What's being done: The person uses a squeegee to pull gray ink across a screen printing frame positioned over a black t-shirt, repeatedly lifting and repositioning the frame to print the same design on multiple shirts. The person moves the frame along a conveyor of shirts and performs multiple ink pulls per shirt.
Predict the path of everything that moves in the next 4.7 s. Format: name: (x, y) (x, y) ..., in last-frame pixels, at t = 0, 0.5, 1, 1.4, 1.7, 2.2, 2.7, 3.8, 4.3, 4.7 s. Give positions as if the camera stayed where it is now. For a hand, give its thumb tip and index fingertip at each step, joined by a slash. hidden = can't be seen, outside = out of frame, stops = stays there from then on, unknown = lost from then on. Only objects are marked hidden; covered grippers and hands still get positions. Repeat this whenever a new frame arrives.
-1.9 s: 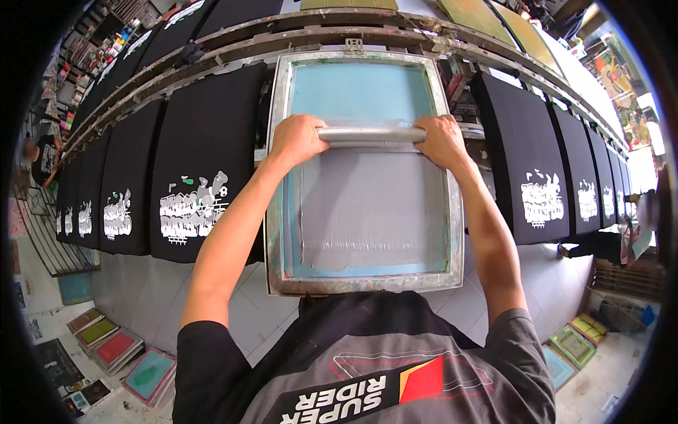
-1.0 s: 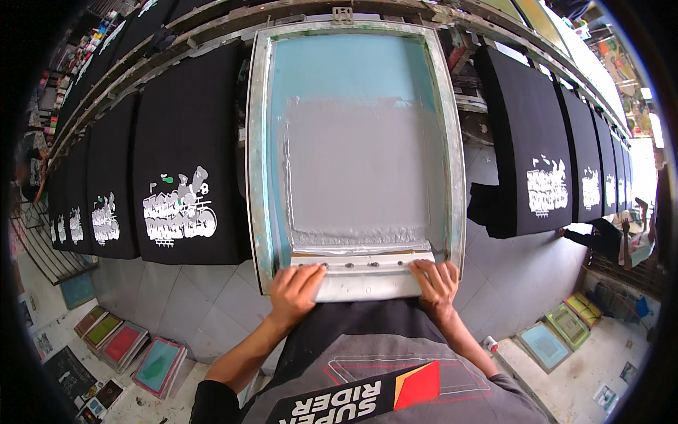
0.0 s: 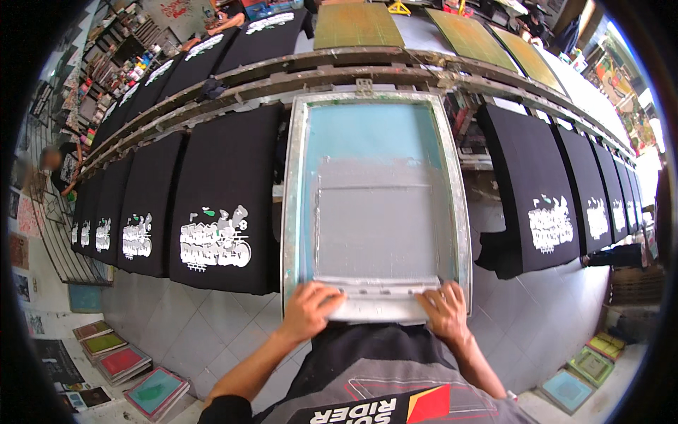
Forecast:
metal screen printing frame with blue mesh: (374, 204) (378, 200) (375, 195) (377, 198) (439, 209) (536, 268) (540, 246) (522, 203) stops
aluminum squeegee: (379, 302) (379, 307) (385, 294) (385, 308) (431, 333) (508, 359) (531, 337) (546, 278) (548, 276) (549, 272)
left hand: (327, 307)/(343, 294) (302, 294)/(285, 284) (294, 275)/(286, 302) (303, 273)/(300, 287) (358, 296)/(345, 307) (488, 324)/(468, 333) (499, 302)/(480, 319) (501, 258)/(489, 270) (502, 256)/(491, 261) (515, 264)/(504, 263)
right hand: (429, 306)/(418, 291) (457, 295)/(472, 275) (482, 252)/(476, 268) (488, 255)/(475, 268) (525, 292)/(509, 300) (568, 339)/(555, 350) (585, 308)/(573, 318) (583, 235)/(576, 241) (579, 237)/(581, 233) (566, 284)/(568, 266)

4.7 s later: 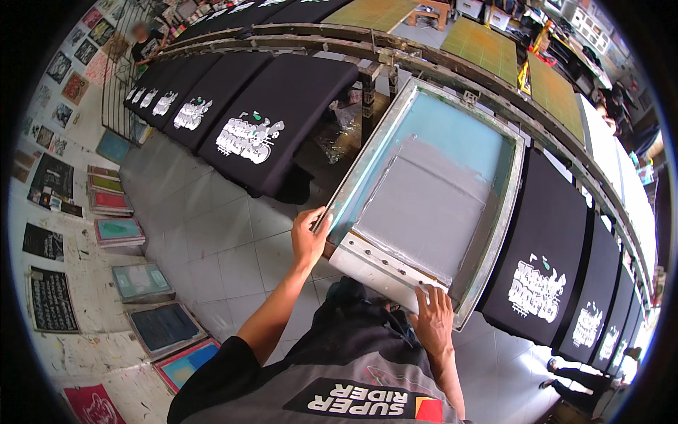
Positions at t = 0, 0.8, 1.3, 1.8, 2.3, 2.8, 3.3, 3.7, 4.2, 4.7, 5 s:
aluminum squeegee: (388, 271) (408, 265) (406, 262) (449, 173) (404, 263) (405, 260) (454, 175) (416, 242) (397, 278) (426, 224) (452, 183)
left hand: (333, 217)/(324, 209) (365, 252)/(379, 236) (361, 242)/(378, 234) (417, 163)/(422, 151) (360, 247)/(381, 237) (363, 240)/(381, 234) (423, 164)/(422, 151) (374, 224)/(390, 216) (353, 260)/(371, 249) (383, 202)/(401, 198) (413, 171)/(413, 160)
right hand: (413, 313)/(421, 287) (446, 290)/(447, 277) (444, 286)/(447, 272) (482, 198)/(483, 188) (445, 290)/(448, 277) (445, 287)/(447, 273) (487, 200)/(490, 187) (454, 271)/(458, 258) (437, 307)/(441, 293) (463, 255)/(466, 236) (479, 214)/(485, 200)

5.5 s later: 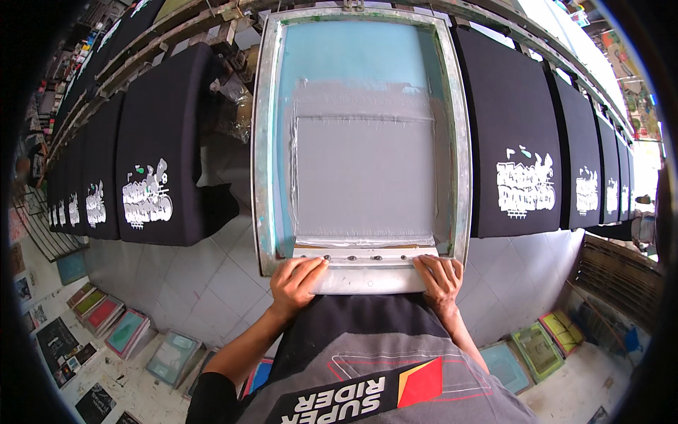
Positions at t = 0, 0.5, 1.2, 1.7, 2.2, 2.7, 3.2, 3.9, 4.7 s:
metal screen printing frame with blue mesh: (362, 141) (362, 141) (362, 141) (361, 138) (363, 137) (480, 166) (507, 178) (501, 142) (498, 143)
aluminum squeegee: (367, 270) (372, 121) (366, 261) (366, 257) (371, 258) (467, 285) (506, 283) (519, 243) (517, 241)
left hand: (322, 278)/(325, 261) (318, 131)/(321, 115) (331, 277)/(329, 249) (251, 233)/(253, 263) (260, 206)/(263, 228) (407, 234)/(389, 243) (461, 242)/(439, 256) (465, 208)/(451, 216) (456, 207)/(438, 206)
right hand: (422, 274)/(418, 258) (430, 136)/(425, 118) (420, 275)/(411, 248) (461, 224)/(467, 221) (477, 198)/(473, 198) (550, 253)/(536, 256) (570, 249)/(557, 251) (572, 200)/(561, 205) (554, 217)/(564, 204)

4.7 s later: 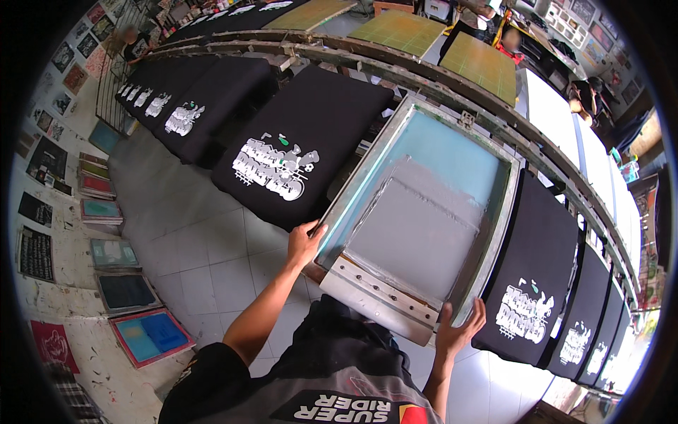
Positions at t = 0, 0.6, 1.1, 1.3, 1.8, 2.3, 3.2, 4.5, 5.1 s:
aluminum squeegee: (379, 300) (387, 294) (395, 290) (396, 295) (447, 197) (400, 281) (433, 231) (383, 306) (446, 217)
left hand: (330, 227)/(322, 224) (364, 294)/(371, 263) (354, 272)/(368, 265) (353, 270)/(368, 266) (411, 184)/(419, 173) (356, 261)/(376, 252) (390, 212)/(407, 205) (348, 287)/(359, 278) (402, 205)/(409, 190)
right hand: (445, 307)/(468, 300) (415, 324)/(419, 305) (438, 316)/(441, 304) (435, 318)/(437, 304) (481, 226)/(480, 214) (438, 309)/(441, 295) (467, 261)/(470, 248) (420, 334)/(425, 320) (477, 251)/(480, 237)

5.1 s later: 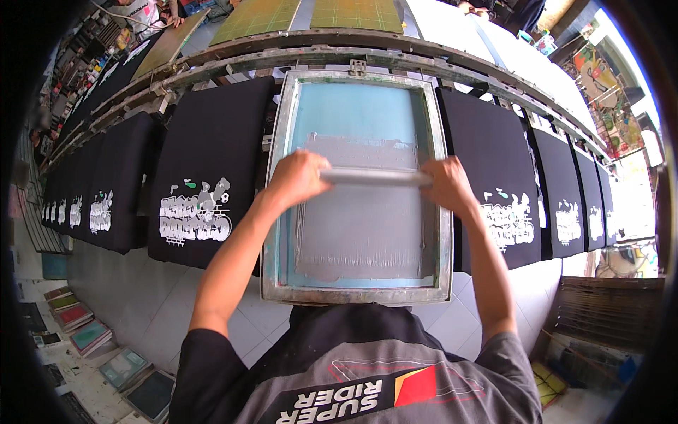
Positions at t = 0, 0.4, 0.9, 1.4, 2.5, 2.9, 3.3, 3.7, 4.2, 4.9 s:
metal screen printing frame with blue mesh: (358, 184) (358, 184) (358, 189) (362, 187) (488, 219) (484, 196) (482, 194) (477, 192) (478, 191) (484, 194)
aluminum squeegee: (375, 177) (360, 292) (359, 288) (363, 288) (493, 309) (500, 282) (503, 277) (497, 276) (501, 273) (509, 260)
left hand: (326, 190)/(324, 172) (322, 304)/(326, 282) (261, 266)/(265, 288) (268, 243)/(265, 264) (445, 281)/(434, 298) (443, 259)/(430, 270) (450, 253)/(439, 264) (446, 252)/(431, 263) (439, 265)/(423, 260) (492, 269)/(490, 248)
right hand: (424, 191)/(421, 177) (409, 304)/(398, 282) (445, 258)/(454, 262) (464, 238)/(456, 246) (551, 269)/(541, 275) (553, 238)/(542, 250) (552, 236)/(544, 244) (545, 237)/(541, 239) (522, 283)/(529, 261) (531, 262)/(532, 251)

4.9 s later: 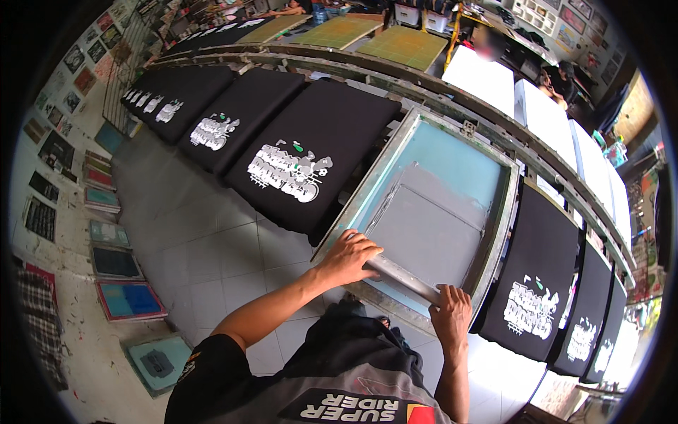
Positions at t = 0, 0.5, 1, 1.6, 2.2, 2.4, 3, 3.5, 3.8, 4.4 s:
aluminum squeegee: (403, 279) (406, 289) (451, 196) (410, 280) (436, 232) (451, 208) (416, 265) (397, 299) (414, 270) (447, 214)
left hand: (377, 276)/(382, 249) (366, 266)/(379, 261) (422, 189)/(425, 177) (369, 258)/(385, 254) (399, 214)/(411, 208) (419, 199)/(419, 187) (375, 245)/(389, 239) (364, 285)/(374, 271) (376, 248)/(392, 243) (411, 204)/(412, 191)
right hand: (438, 306)/(441, 290) (441, 311)/(443, 301) (480, 222)/(484, 212) (447, 307)/(449, 292) (468, 256)/(470, 246) (476, 234)/(480, 224) (449, 291)/(453, 282) (434, 325)/(438, 310) (451, 300)/(454, 284) (476, 245)/(482, 235)

